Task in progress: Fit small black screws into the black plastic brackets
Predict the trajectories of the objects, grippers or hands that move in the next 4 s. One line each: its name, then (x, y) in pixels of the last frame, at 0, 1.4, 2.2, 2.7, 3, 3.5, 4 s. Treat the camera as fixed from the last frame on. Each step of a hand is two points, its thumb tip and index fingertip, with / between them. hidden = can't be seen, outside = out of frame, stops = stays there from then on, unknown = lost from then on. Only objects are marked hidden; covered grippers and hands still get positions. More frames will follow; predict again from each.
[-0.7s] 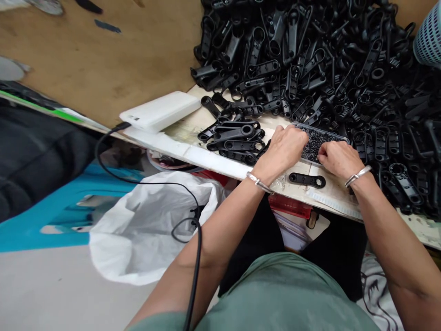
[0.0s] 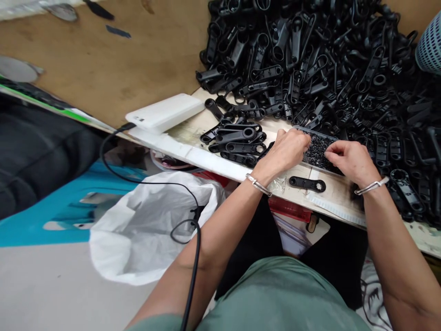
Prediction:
small black screw: (325, 153) (331, 152) (310, 151) (296, 151) (319, 173) (319, 183) (311, 181)
left hand: (236, 148)/(239, 155) (248, 148)/(244, 144) (252, 154)/(247, 151) (238, 168)/(237, 163) (246, 183)/(238, 173) (255, 190)/(245, 180) (252, 190)/(247, 185)

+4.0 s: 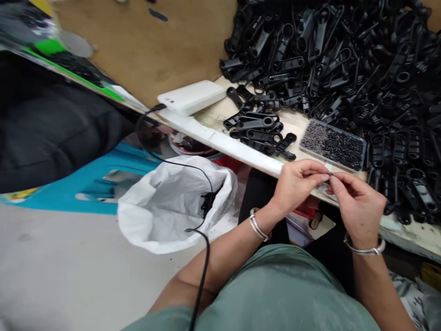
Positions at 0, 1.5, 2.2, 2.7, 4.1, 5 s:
black plastic bracket: hidden (321, 183) (323, 180) (325, 179) (341, 185) (340, 187)
small black screw: (330, 175) (327, 183) hidden hidden hidden hidden
left hand: (269, 180)/(264, 175) (253, 184)/(255, 183) (254, 184)/(255, 190) (254, 185)/(254, 191) (262, 188)/(268, 187) (262, 191)/(267, 189)
right hand: (269, 180)/(267, 178) (269, 184)/(266, 187) (271, 184)/(269, 188) (273, 183)/(272, 192) (272, 180)/(279, 171) (271, 182)/(271, 175)

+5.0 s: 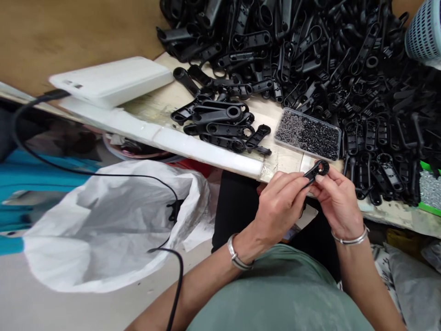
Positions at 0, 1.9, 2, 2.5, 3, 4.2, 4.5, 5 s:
black plastic bracket: hidden (265, 121) (272, 119) (306, 144) (309, 164) (303, 174) stops
left hand: (240, 187)/(245, 184) (198, 119)/(201, 116) (200, 113)/(204, 110) (219, 162)/(222, 161) (234, 161)/(238, 149) (230, 175)/(228, 192) (231, 176)/(228, 194) (232, 178)/(234, 188)

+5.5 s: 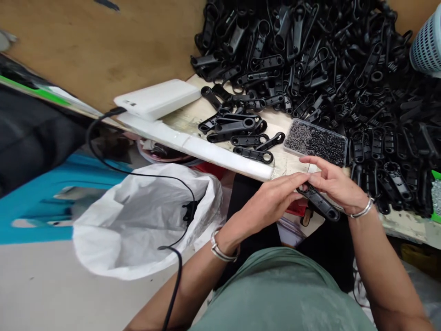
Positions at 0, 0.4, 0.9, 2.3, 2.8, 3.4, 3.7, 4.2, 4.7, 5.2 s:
black plastic bracket: (319, 202) (304, 174) stops
small black screw: hidden hidden hidden (315, 147) (327, 146) (318, 143) (316, 138) (315, 142) (321, 146) (323, 154)
left hand: (237, 195)/(251, 179) (226, 177)/(233, 168) (228, 165)/(230, 166) (231, 135)/(242, 139) (247, 149)/(246, 140) (250, 147)/(245, 140) (249, 148)/(248, 142) (241, 138)/(249, 131) (249, 154)/(257, 140) (254, 158)/(252, 144)
right hand: (241, 178)/(233, 163) (262, 152)/(258, 153) (250, 148)/(248, 148) (258, 153)/(259, 149) (260, 153)/(262, 149) (254, 150)/(257, 147) (250, 145)/(253, 144) (252, 146)/(255, 144) (253, 151)/(257, 149) (257, 159)/(258, 156)

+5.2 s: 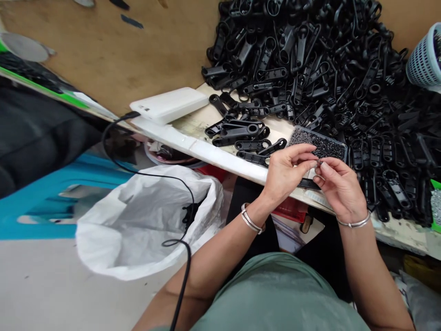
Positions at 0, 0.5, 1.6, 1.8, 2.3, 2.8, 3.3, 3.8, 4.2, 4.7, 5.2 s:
black plastic bracket: (307, 184) (307, 184) (307, 184) (307, 184) (307, 184) (293, 189) (279, 194) (295, 187) (295, 177) (294, 180) (294, 184)
small black screw: (318, 162) (318, 162) (303, 162) (301, 164) (307, 169) (324, 180) (318, 182) (325, 189) (310, 179) (308, 179) (300, 183)
left hand: (254, 164)/(251, 151) (253, 167)/(248, 152) (252, 168)/(252, 162) (250, 169)/(251, 163) (246, 174)/(251, 163) (257, 181)/(251, 174) (234, 188)/(232, 189) (227, 178)/(228, 179) (230, 174)/(230, 171) (234, 184)/(233, 179) (238, 189)/(233, 187)
right hand: (256, 165)/(258, 162) (254, 166)/(257, 164) (254, 167)/(252, 166) (252, 168)/(250, 167) (257, 173)/(256, 174) (277, 187)/(280, 184) (274, 187)/(277, 186) (274, 190)/(275, 190) (256, 180)/(256, 181) (258, 181)/(256, 182) (255, 187)/(252, 191)

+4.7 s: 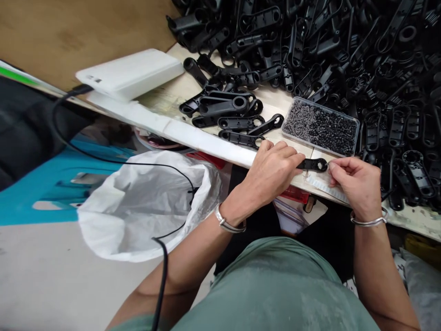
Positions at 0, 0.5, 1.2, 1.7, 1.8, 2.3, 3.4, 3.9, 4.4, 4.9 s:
black plastic bracket: (309, 165) (306, 170) (305, 167) (307, 165) (305, 165) (313, 170) (369, 186) outside hidden hidden
black plastic bracket: (267, 126) (267, 126) (267, 126) (267, 126) (267, 126) (267, 126) (267, 126) (267, 126) (283, 119) (286, 112)
small black screw: (329, 164) (318, 170) hidden hidden hidden hidden hidden hidden hidden hidden
left hand: (235, 170)/(234, 164) (239, 176)/(234, 173) (242, 176)/(235, 173) (241, 174)/(235, 174) (241, 173)/(234, 175) (245, 176)/(238, 170) (251, 179)/(251, 176) (256, 174)/(253, 162) (202, 121)/(197, 135) (198, 109)/(198, 123)
right hand: (264, 166)/(262, 168) (259, 174)/(256, 178) (259, 174)/(258, 185) (262, 174)/(262, 183) (261, 173)/(262, 182) (258, 171)/(256, 172) (264, 165)/(266, 153) (334, 132)/(342, 110) (347, 120)/(362, 103) (341, 132)/(339, 120)

